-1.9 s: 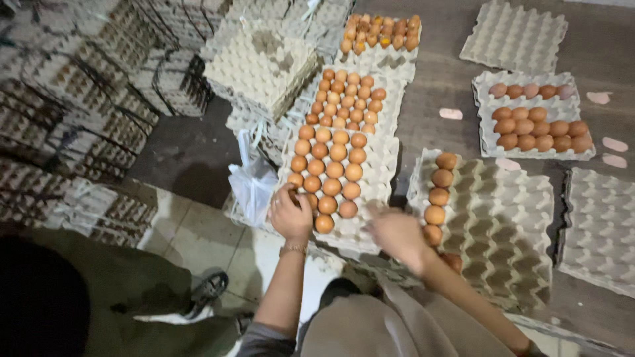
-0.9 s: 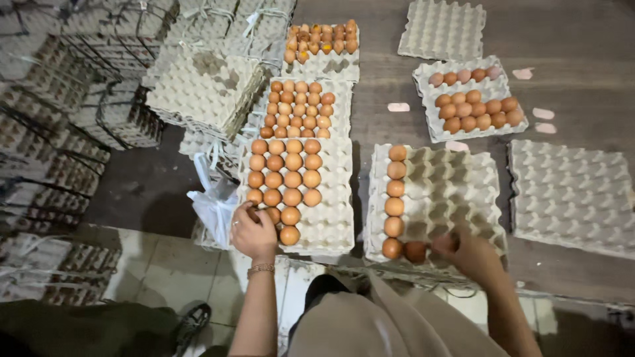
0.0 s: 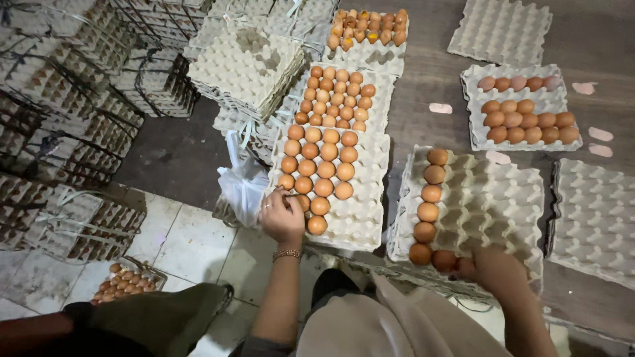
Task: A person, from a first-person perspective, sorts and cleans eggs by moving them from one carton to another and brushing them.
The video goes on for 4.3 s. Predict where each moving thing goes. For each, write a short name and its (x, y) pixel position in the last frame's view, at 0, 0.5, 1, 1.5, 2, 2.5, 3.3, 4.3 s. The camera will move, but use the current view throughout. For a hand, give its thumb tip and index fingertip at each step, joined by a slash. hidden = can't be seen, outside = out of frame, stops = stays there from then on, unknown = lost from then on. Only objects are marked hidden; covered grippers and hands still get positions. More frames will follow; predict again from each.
brown egg: (466, 266) (471, 269) (448, 240) stops
brown egg: (343, 190) (343, 190) (343, 190) (342, 191) (446, 188) (449, 213) hidden (449, 219)
brown egg: (345, 172) (345, 172) (345, 172) (345, 172) (345, 172) (345, 172) (405, 172) (452, 199)
right hand: (454, 279)/(477, 270) (467, 273)/(486, 274) (440, 249)/(457, 244) (338, 207)/(344, 187) (437, 205)/(458, 187) (431, 207)/(446, 199) (402, 182)/(403, 164) (344, 174)/(345, 155)

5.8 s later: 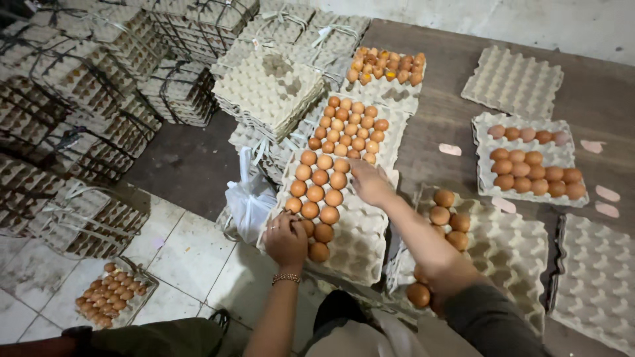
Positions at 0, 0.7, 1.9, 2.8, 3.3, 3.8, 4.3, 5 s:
brown egg: (357, 169) (467, 191) (465, 203) stops
brown egg: (319, 252) (319, 252) (318, 250) (465, 267) (470, 304) (464, 306) (467, 312) (467, 312)
brown egg: (323, 233) (323, 233) (323, 233) (323, 233) (323, 233) (323, 233) (325, 229) (363, 241)
left hand: (295, 229)/(296, 227) (293, 228)/(296, 227) (295, 226)/(297, 225) (295, 226)/(296, 222) (297, 225)/(298, 223) (316, 232)/(303, 219) (333, 237)/(312, 229) (379, 251)/(365, 231)
right hand: (352, 184)/(348, 168) (463, 197)/(475, 180) (316, 264)/(315, 245) (448, 268)/(450, 261) (458, 313)/(467, 301) (451, 313)/(459, 311) (494, 324)/(504, 318) (487, 309)/(505, 308)

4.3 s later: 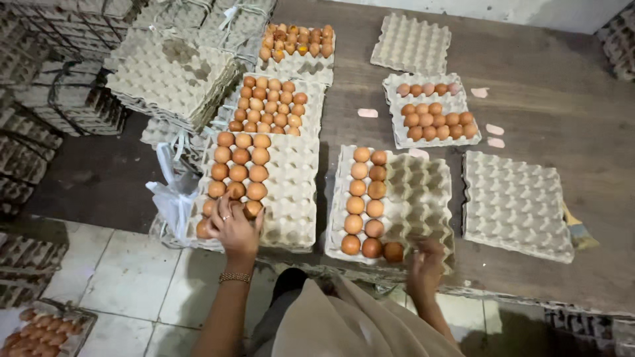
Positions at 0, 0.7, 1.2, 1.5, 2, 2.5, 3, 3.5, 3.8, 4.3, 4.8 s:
brown egg: (253, 208) (294, 212) (294, 211) (292, 210) (391, 232) stops
brown egg: (256, 190) (256, 190) (256, 190) (256, 190) (256, 190) (260, 189) (265, 188) (396, 213) stops
left hand: (262, 214)/(239, 210) (309, 217)/(291, 201) (306, 222)/(295, 203) (302, 226)/(294, 209) (399, 243)/(399, 230) (280, 194)/(257, 189) (274, 196)/(250, 188) (399, 229)/(399, 218) (387, 232)/(391, 219) (276, 210)/(258, 195) (278, 210)/(262, 202)
right hand: (416, 258)/(424, 250) (410, 247)/(424, 243) (410, 250)/(424, 242) (409, 248)/(423, 241) (410, 248)/(423, 242) (414, 249)/(426, 241) (412, 251)/(424, 244) (409, 252)/(424, 244) (409, 251)/(424, 243) (395, 228)/(409, 219) (253, 189)/(254, 174)

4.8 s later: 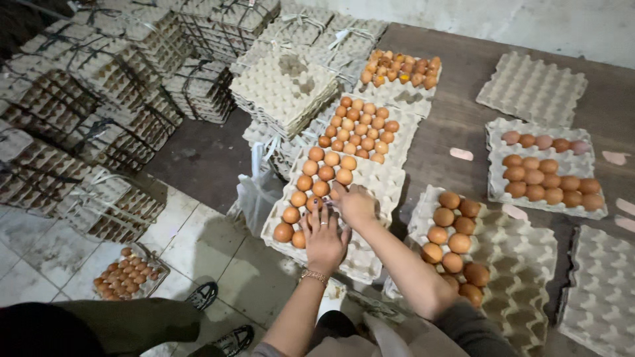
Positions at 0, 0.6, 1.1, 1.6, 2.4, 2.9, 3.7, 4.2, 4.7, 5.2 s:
brown egg: (338, 191) (497, 237) (474, 251) stops
paintbrush with purple-tipped handle: outside outside outside outside outside outside (556, 283) (452, 241) (337, 180) (344, 207)
left hand: (351, 233)/(337, 220) (350, 232)/(337, 218) (348, 234)/(335, 218) (349, 232)/(335, 221) (348, 227)/(332, 216) (338, 229)/(328, 207) (331, 221)/(318, 218) (333, 219)/(321, 205) (293, 216)/(291, 208) (291, 216)/(294, 210)
right hand: (333, 206)/(337, 192) (479, 239)/(504, 236) (514, 273)/(528, 260) (536, 301)/(541, 305) outside outside outside (444, 251)/(446, 246) (335, 186)/(335, 178) (340, 215)/(341, 208)

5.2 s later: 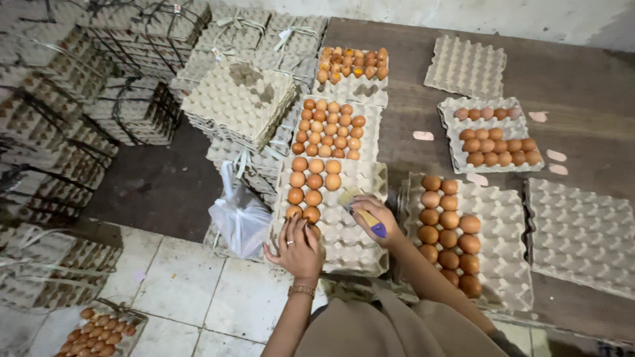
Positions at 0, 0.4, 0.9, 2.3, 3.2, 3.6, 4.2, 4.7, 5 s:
brown egg: (332, 181) (332, 181) (332, 181) (332, 181) (332, 181) (332, 182) (340, 172) (471, 205) (474, 204)
brown egg: (332, 167) (332, 167) (332, 167) (332, 167) (332, 167) (332, 167) (349, 161) (485, 205) (489, 207)
paintbrush with purple-tipped handle: (362, 212) (439, 220) (455, 242) (380, 201) (360, 223) (355, 218) stops
left hand: (305, 233)/(307, 226) (307, 234)/(309, 227) (307, 233)/(309, 228) (349, 230)/(344, 215) (347, 245)/(350, 236) (351, 239)/(349, 233) (351, 242)/(349, 238) stops
right hand: (353, 220)/(352, 212) (419, 215)/(432, 214) (447, 233)/(454, 238) (366, 201)/(375, 193) (374, 237)/(362, 215) (326, 200)/(322, 174) (331, 190)/(341, 167) (457, 214)/(482, 205) (462, 207)/(487, 206)

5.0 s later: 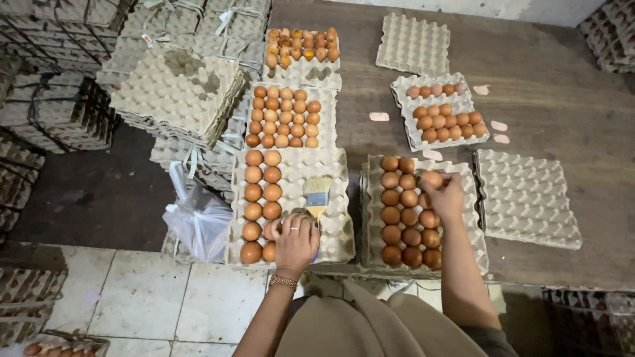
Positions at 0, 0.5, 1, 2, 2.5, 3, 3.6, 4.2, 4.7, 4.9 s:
brown egg: (444, 181) (422, 168) stops
brown egg: (251, 253) (251, 253) (251, 251) (246, 255) (291, 257) (367, 229) (450, 236) (452, 240) stops
brown egg: (270, 252) (270, 252) (278, 246) (294, 235) (432, 239) (461, 257) (456, 261) stops
left hand: (315, 230)/(312, 229) (318, 229)/(314, 227) (298, 241)/(284, 228) (233, 260)/(237, 249) (286, 237)/(290, 250) (369, 234)/(367, 219) (455, 246)/(464, 239) (297, 242)/(285, 233) (263, 232)/(244, 228) (261, 234)/(241, 229)
right hand: (419, 184)/(443, 180) (409, 172)/(416, 168) (315, 230)/(310, 221) (305, 233)/(302, 238) (433, 224)/(426, 231) (455, 257)/(468, 255) (479, 266)/(483, 261) (461, 201)/(456, 198) (278, 254)/(279, 235) (278, 246)/(278, 227)

